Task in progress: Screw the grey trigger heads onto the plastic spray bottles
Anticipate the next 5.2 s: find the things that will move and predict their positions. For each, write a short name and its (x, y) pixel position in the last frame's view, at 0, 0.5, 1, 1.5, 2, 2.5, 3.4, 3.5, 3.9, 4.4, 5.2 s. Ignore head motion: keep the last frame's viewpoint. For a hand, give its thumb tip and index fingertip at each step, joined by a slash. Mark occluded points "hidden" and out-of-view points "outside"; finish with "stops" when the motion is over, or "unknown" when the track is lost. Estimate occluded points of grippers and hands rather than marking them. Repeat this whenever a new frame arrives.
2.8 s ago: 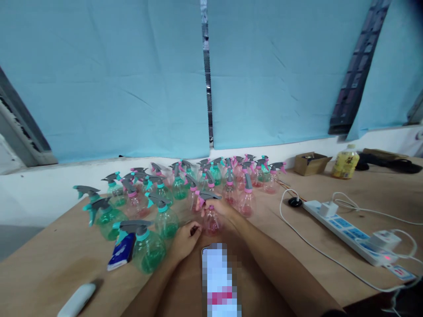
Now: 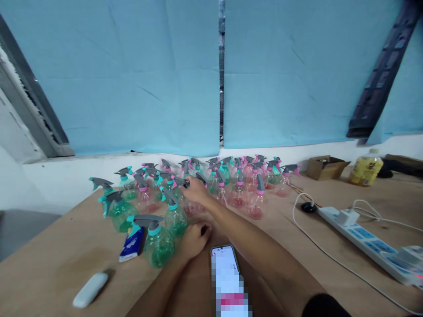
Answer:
pink spray bottle with grey trigger head: (204, 187) (205, 196) (212, 206) (217, 211) (223, 216) (223, 216) (222, 215) (222, 216) (222, 216) (220, 213) (212, 202)
right hand: (180, 186)/(183, 180) (202, 180)/(200, 172) (208, 190)/(206, 183) unknown

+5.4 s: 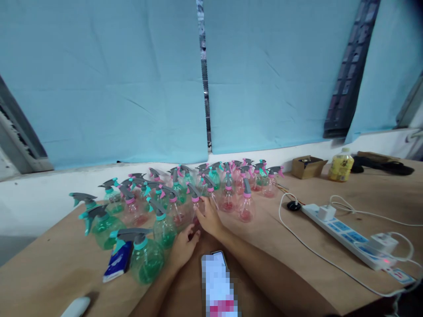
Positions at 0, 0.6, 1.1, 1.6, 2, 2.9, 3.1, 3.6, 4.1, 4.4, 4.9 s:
pink spray bottle with grey trigger head: (211, 192) (211, 192) (211, 198) (212, 199) (216, 206) (211, 223) stops
left hand: (199, 231)/(199, 225) (199, 232)/(200, 225) (200, 232)/(202, 230) (200, 231)/(202, 230) (201, 231)/(203, 234) (201, 233)/(202, 238) stops
right hand: (197, 208)/(200, 198) (199, 215)/(196, 213) (208, 201)/(204, 196) (209, 196)/(206, 191) (212, 196)/(217, 202) (205, 211)/(200, 209) stops

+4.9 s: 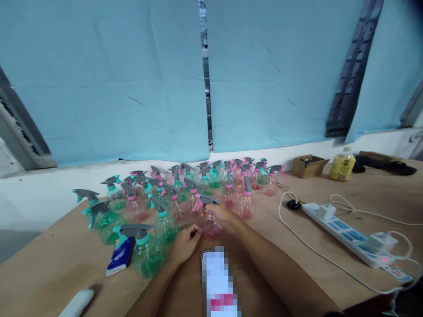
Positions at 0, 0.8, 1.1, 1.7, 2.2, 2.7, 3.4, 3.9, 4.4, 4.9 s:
pink spray bottle with grey trigger head: (211, 220) (214, 205) (211, 204) (209, 199) (208, 197) (208, 188) stops
pink spray bottle with grey trigger head: (229, 194) (229, 194) (229, 194) (229, 194) (229, 194) (229, 194) (229, 194) (229, 190) (221, 204) (209, 215)
right hand: (206, 210)/(201, 209) (209, 201)/(214, 189) (209, 204)/(214, 187) (210, 204)/(215, 187) (211, 205)/(214, 188) (211, 205)/(212, 196) (217, 198)/(213, 188) (221, 189)/(222, 178) (217, 193)/(228, 178) (205, 202)/(200, 198)

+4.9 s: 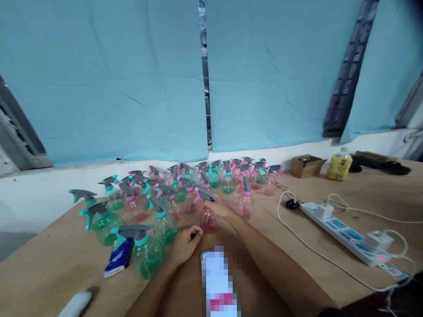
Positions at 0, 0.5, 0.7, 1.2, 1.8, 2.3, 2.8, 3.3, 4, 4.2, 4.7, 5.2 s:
pink spray bottle with grey trigger head: (209, 215) (211, 219) (213, 220) (212, 219) (212, 218) (211, 218) (223, 200) (224, 193) (231, 187) stops
pink spray bottle with grey trigger head: (245, 202) (245, 202) (245, 202) (245, 202) (245, 202) (245, 202) (245, 202) (245, 202) (245, 202) (245, 201) (220, 213) (215, 212)
right hand: (204, 202)/(200, 197) (205, 207)/(198, 207) (207, 208)/(200, 209) (206, 208)/(199, 208) (206, 207)/(200, 207) (205, 205)/(198, 203) (219, 194)/(224, 183) (222, 193)/(227, 181) (238, 171)/(249, 158) (242, 182)/(247, 179) (217, 198)/(221, 200) (207, 200)/(205, 198)

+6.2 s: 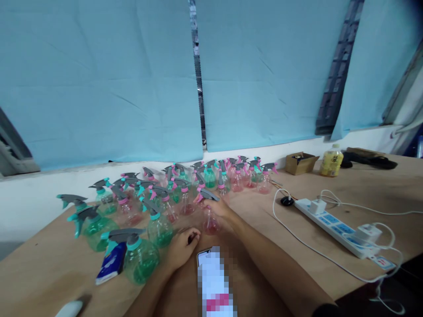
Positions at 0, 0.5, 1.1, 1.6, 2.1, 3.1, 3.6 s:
pink spray bottle with grey trigger head: (210, 215) (212, 215) (213, 217) (212, 217) (224, 209) (244, 196) (243, 195)
left hand: (198, 236)/(201, 238) (198, 236)/(201, 237) (199, 236)/(201, 237) (199, 237)/(201, 238) (198, 236)/(201, 237) (186, 270)/(182, 268) unknown

